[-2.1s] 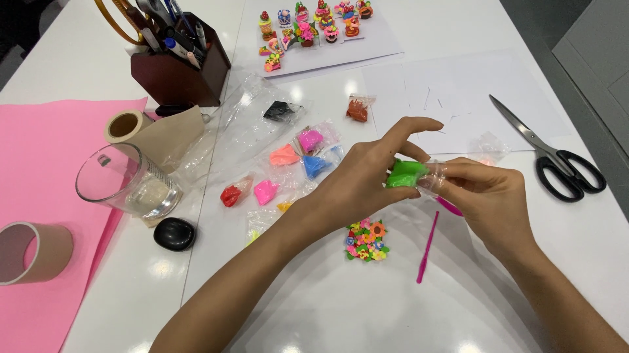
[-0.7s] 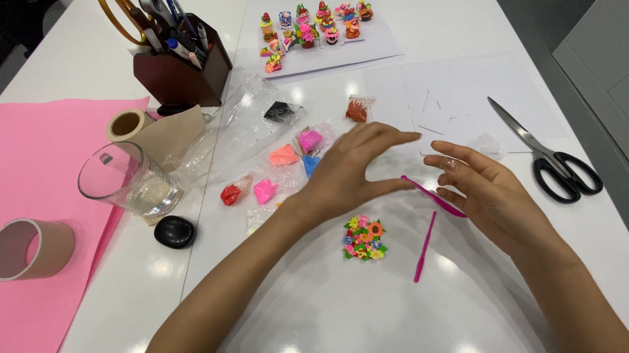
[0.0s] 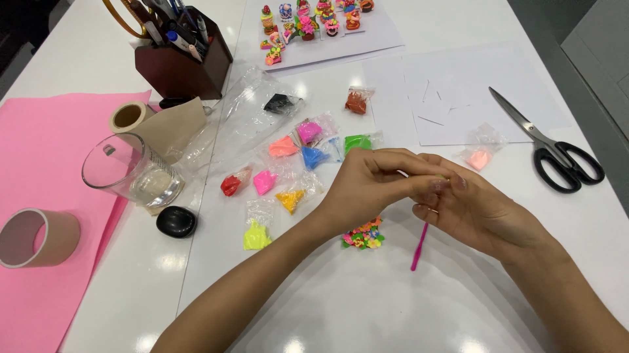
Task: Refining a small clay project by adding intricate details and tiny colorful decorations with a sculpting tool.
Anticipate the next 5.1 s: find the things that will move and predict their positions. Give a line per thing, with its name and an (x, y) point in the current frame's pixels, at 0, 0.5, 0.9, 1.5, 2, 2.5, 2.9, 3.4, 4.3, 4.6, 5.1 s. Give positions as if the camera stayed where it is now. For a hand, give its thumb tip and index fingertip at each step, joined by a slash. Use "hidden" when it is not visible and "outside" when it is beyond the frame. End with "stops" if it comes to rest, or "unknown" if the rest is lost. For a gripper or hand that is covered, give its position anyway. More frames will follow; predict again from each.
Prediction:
pink knife-shaped sculpting tool: (404, 175) (404, 175) (404, 175) (404, 175) (406, 186) (403, 152) (410, 160) (412, 166) (384, 198) (391, 195) (375, 199)
tiny green clay leaf: hidden hidden hidden hidden hidden hidden hidden hidden (376, 216) (380, 229) (373, 236)
left hand: (438, 183)/(442, 179) (378, 188)/(384, 207) (366, 205)/(372, 207) (344, 195)/(349, 215) (363, 216)/(369, 229) (362, 212)/(359, 241) (373, 229)/(386, 234) (372, 229)/(381, 232) (355, 206)/(381, 216) (382, 249)/(384, 227) (378, 244)/(372, 227)
right hand: (452, 173)/(406, 170) (457, 160)/(433, 167) (439, 190)/(429, 185) (463, 192)/(459, 181) (453, 195)/(455, 204) (437, 169)/(433, 169) (435, 174)/(427, 177) (444, 171)/(434, 174) (419, 216)/(412, 216) (427, 213)/(423, 211) (421, 226)/(418, 224)

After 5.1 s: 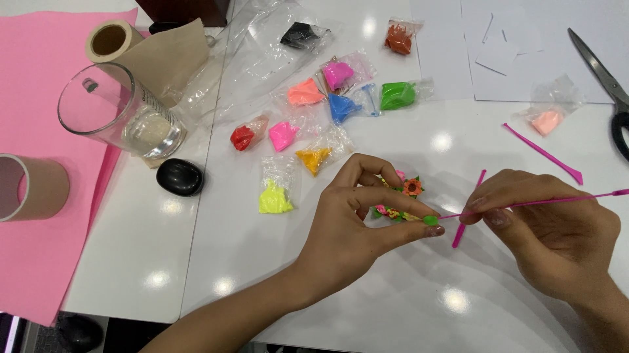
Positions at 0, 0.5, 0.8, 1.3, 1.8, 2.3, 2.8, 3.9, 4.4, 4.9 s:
pink knife-shaped sculpting tool: (533, 203) (524, 216) (525, 216) (522, 224) (541, 245) (513, 225) (505, 223) (520, 220) (522, 220) (520, 247)
left hand: (436, 231)/(430, 209) (437, 230)/(430, 206) (437, 233)/(430, 210) (434, 229)/(426, 210) (429, 226)/(426, 216) (426, 223)/(424, 214) (428, 227)/(424, 216) (428, 228)/(425, 218) (430, 229)/(427, 217) (430, 221)/(426, 214)
right hand: (490, 209)/(485, 206) (472, 220)/(477, 215) (475, 220)/(478, 212) (469, 218)/(470, 210) (478, 227)/(457, 224) (462, 225)/(455, 216) (457, 222)/(448, 216) (478, 226)/(470, 213) (478, 222)/(473, 214) (468, 235)/(476, 224)

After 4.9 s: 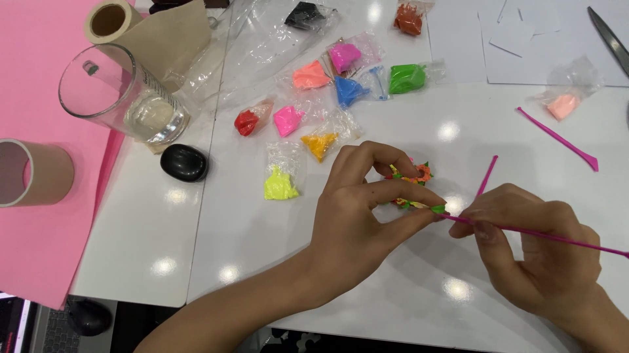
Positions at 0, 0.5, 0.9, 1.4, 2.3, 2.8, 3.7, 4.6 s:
pink knife-shaped sculpting tool: (537, 233) (535, 235) (541, 236) (546, 237) (546, 238) (563, 196) (558, 191) (551, 191)
tiny green clay leaf: (438, 209) (439, 209) (440, 211) (444, 215) (445, 217) (459, 213) (463, 215) (456, 210)
left hand: (442, 207)/(438, 200) (444, 210)/(439, 201) (446, 212)/(442, 201) (449, 218)/(446, 204) (448, 220)/(445, 206) (457, 223)/(456, 201) (456, 222)/(461, 205) (456, 218)/(457, 196)
right hand: (481, 222)/(490, 209) (481, 219)/(487, 211) (492, 223)/(509, 218) (506, 223)/(525, 220) (502, 228)/(520, 223) (525, 202)/(518, 207) (518, 203)/(509, 206) (515, 200)/(507, 203)

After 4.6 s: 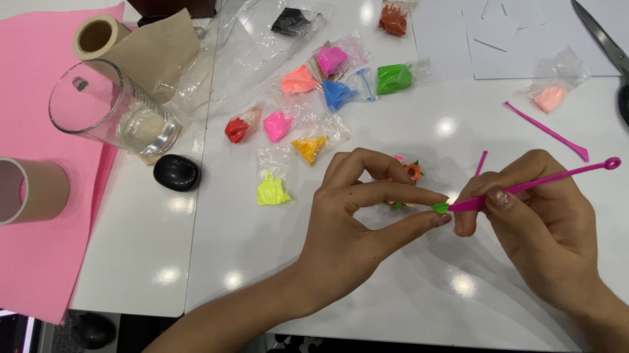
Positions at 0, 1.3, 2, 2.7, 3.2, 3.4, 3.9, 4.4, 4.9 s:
pink knife-shaped sculpting tool: (533, 184) (527, 145) (507, 146) (514, 153) (500, 170) (502, 169) (498, 171) (496, 172) (516, 163)
colorful clay flower arrangement: (401, 180) (401, 180) (395, 189) (402, 181) (413, 194) (413, 196) (411, 197) (411, 198) (412, 180)
tiny green clay leaf: (440, 208) (465, 157) (449, 163) (458, 184) (441, 211) (438, 211) (435, 211) (435, 206) (435, 182)
left hand: (440, 216)/(439, 194) (413, 219)/(413, 144) (406, 221)/(422, 157) (420, 206)/(424, 170) (434, 232)/(444, 179) (436, 233)/(442, 181) (437, 230)/(442, 182) (437, 227)/(440, 179) (435, 202)/(430, 157)
right hand: (499, 195)/(491, 198) (504, 149)/(498, 165) (485, 152)/(479, 174) (492, 163)/(473, 176) (472, 186)/(462, 198) (470, 186)/(461, 196) (466, 188)/(457, 197) (464, 186)/(454, 194) (480, 170)/(471, 179)

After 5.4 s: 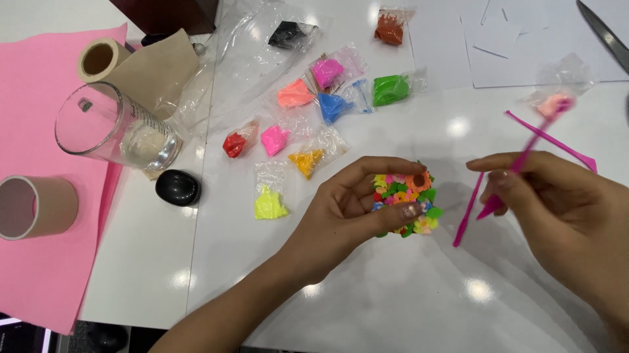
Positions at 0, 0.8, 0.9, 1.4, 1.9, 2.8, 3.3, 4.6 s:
pink ball-tipped sculpting tool: (471, 205) (471, 205) (461, 210) (549, 237) (520, 241) (520, 244) (523, 232) (466, 181)
colorful clay flower arrangement: (406, 201) (398, 195) (399, 199) (401, 200) (406, 203) (406, 204) (400, 198) (390, 187)
tiny green clay leaf: (429, 196) (417, 189) (420, 194) (424, 196) (429, 201) (431, 201) (424, 196) (409, 183)
left hand: (412, 212)/(417, 174) (405, 206)/(411, 168) (408, 211)/(412, 172) (411, 211)/(418, 173) (416, 216)/(423, 177) (416, 216)/(423, 177) (415, 208)/(418, 177) (396, 222)/(405, 193)
right hand: (499, 172)/(472, 165) (498, 189)/(516, 224) (494, 179)/(505, 215) (486, 224)/(519, 235) (466, 235)/(489, 234) (471, 241)/(492, 237) (477, 229)/(495, 225) (451, 189)/(446, 182)

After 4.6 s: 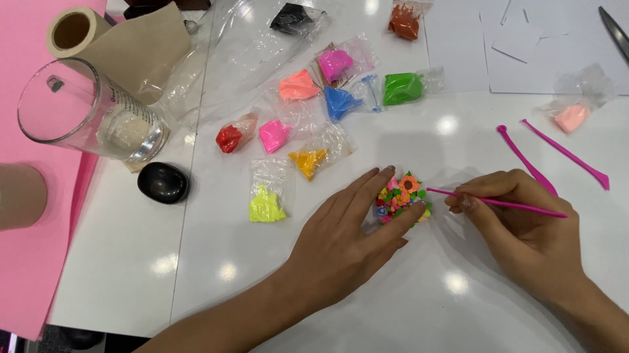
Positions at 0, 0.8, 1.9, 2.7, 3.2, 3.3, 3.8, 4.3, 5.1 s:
pink ball-tipped sculpting tool: (497, 203) (494, 210) (491, 207) (485, 208) (486, 208) (486, 208) (495, 210) (497, 209) (489, 222)
left hand: (404, 234)/(420, 207) (404, 226)/(417, 206) (400, 221)/(417, 205) (402, 221)/(417, 205) (401, 221)/(418, 205) (398, 221)/(418, 206) (400, 220)/(417, 205) (404, 223)/(428, 198) (404, 250)/(365, 150)
right hand: (466, 203)/(461, 195) (461, 209)/(460, 203) (459, 207)/(458, 200) (455, 210)/(449, 203) (455, 210)/(450, 201) (456, 208)/(452, 202) (461, 211)/(461, 201) (459, 205)/(459, 202) (455, 226)/(453, 223)

